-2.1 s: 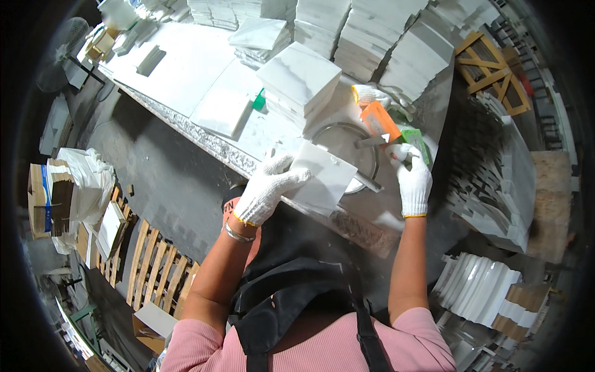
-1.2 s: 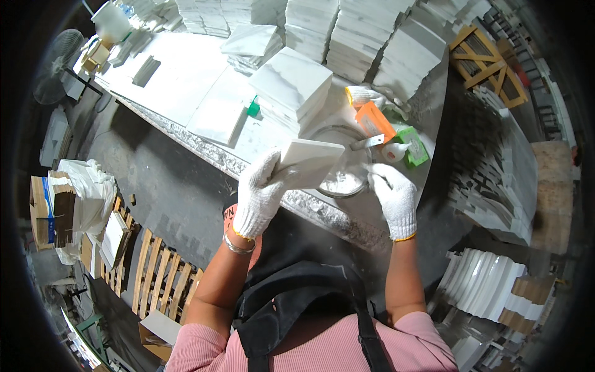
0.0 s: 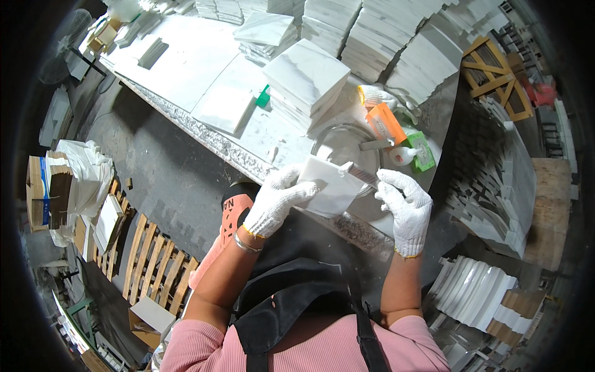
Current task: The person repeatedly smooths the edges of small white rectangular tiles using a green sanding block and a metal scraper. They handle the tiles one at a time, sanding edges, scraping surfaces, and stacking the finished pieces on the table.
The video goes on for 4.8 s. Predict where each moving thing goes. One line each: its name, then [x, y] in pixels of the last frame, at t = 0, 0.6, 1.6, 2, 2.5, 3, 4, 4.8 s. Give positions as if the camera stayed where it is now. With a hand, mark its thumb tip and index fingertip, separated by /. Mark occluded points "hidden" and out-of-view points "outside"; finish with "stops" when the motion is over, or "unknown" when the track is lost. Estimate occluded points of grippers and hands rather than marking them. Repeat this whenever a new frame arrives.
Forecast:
flat metal scraper blade: [364, 176] [366, 173] [372, 181] stops
small white glue bottle: [402, 156] [402, 156] [402, 156] [401, 157] [396, 188] [387, 196] [387, 193] [401, 163]
right hand: [383, 186]/[381, 173] [386, 184]/[384, 171] [390, 179]/[390, 173] [399, 163]/[409, 152] [393, 200]/[397, 180] [383, 205]/[383, 190] [383, 203]/[386, 187] [407, 173]/[413, 157]

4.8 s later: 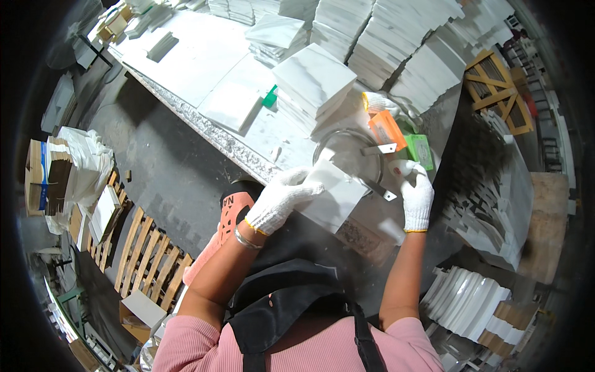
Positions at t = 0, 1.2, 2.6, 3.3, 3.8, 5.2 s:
small white square marble tile: [331, 196] [323, 176] [393, 224] stops
flat metal scraper blade: [377, 188] [363, 166] [419, 239] [408, 224] [409, 228] [412, 240]
left hand: [320, 189]/[324, 178] [316, 176]/[312, 168] [398, 221]/[409, 206] [373, 242]/[393, 207] [374, 240]/[394, 207] [372, 276]/[399, 246]
right hand: [406, 180]/[412, 164] [382, 178]/[381, 166] [418, 252]/[422, 241] [410, 236]/[412, 226] [412, 240]/[415, 229] [406, 251]/[410, 241]

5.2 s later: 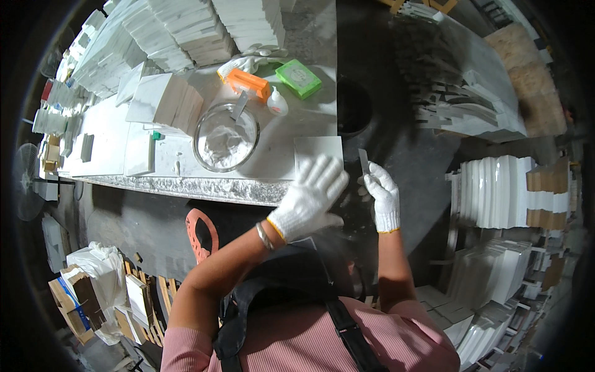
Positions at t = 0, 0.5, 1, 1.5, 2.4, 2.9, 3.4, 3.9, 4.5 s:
flat metal scraper blade: [364, 163] [356, 156] [367, 149] [327, 147] [291, 158] [299, 159] [318, 154] [343, 176] [242, 140]
left hand: [337, 223]/[343, 177] [330, 187]/[329, 139] [299, 169]/[304, 147] [304, 163]/[309, 151] [305, 169]/[305, 148] [302, 168]/[308, 153] [306, 167]/[311, 153] [309, 169]/[312, 156] [308, 166]/[312, 149]
right hand: [364, 178]/[365, 165] [353, 171]/[352, 169] [362, 162]/[363, 161] [348, 149]/[337, 136] [311, 153]/[298, 142] [328, 153]/[306, 145] [348, 152]/[326, 144] [369, 170]/[350, 162] [254, 141]/[249, 130]

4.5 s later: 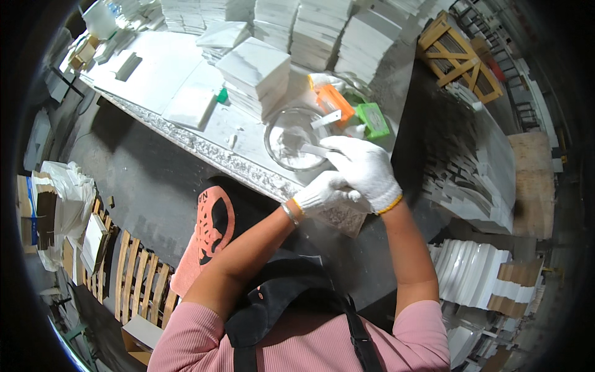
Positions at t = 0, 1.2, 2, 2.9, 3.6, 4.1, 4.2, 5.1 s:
small white square marble tile: [355, 200] [358, 197] [363, 195] stops
green sanding block: [372, 121] [401, 143] [389, 193] [391, 189] [385, 214] [386, 219] [390, 197] [391, 180]
left hand: [349, 195]/[356, 182] [345, 216]/[364, 178] [350, 214]/[362, 175] stops
right hand: [329, 157]/[326, 145] [404, 158]/[409, 133] [387, 203]/[396, 182] [386, 200]/[394, 178] [383, 211]/[397, 195] [383, 214]/[395, 199] [388, 199]/[397, 186] [387, 182]/[399, 171]

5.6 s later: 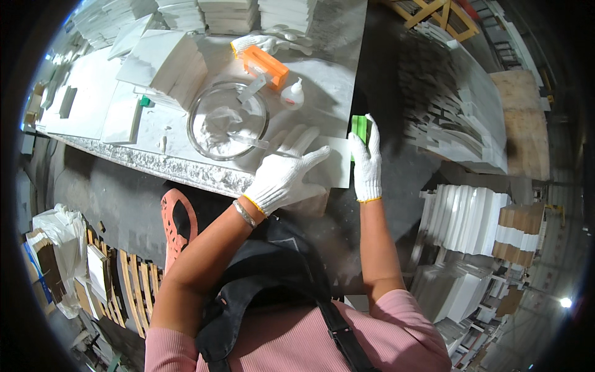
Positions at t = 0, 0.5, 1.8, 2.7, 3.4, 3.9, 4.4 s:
small white square marble tile: [327, 162] [327, 160] [326, 160] [328, 161] [325, 159] [324, 156] [321, 219]
green sanding block: [359, 136] [359, 137] [327, 61] stops
left hand: [318, 190]/[326, 151] [318, 189]/[326, 151] [317, 188]/[325, 152] [313, 186]/[323, 149] [313, 185]/[324, 148] [314, 179]/[323, 138] [311, 222]/[319, 205]
right hand: [354, 141]/[368, 122] [352, 144]/[368, 124] [336, 69]/[351, 51] [343, 145]/[347, 128] [338, 187]/[352, 157] [340, 163]/[340, 169] [333, 227]/[334, 219]

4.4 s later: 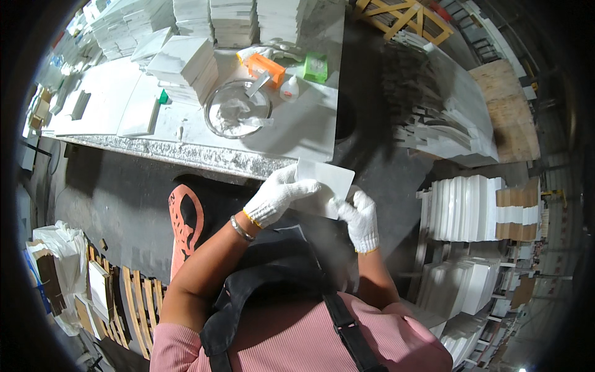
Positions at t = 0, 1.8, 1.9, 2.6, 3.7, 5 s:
small white square marble tile: [323, 189] [335, 190] [335, 189] [306, 184] [193, 159] hidden
left hand: [314, 187]/[320, 176] [281, 200]/[290, 191] [281, 199]/[290, 190] [270, 186]/[285, 192] [171, 177]/[185, 159] [159, 81]/[130, 65]
right hand: [334, 197]/[335, 192] [361, 182]/[352, 177] [361, 183]/[353, 177] [336, 179]/[329, 172] [290, 189]/[286, 168] [294, 171]/[289, 167]

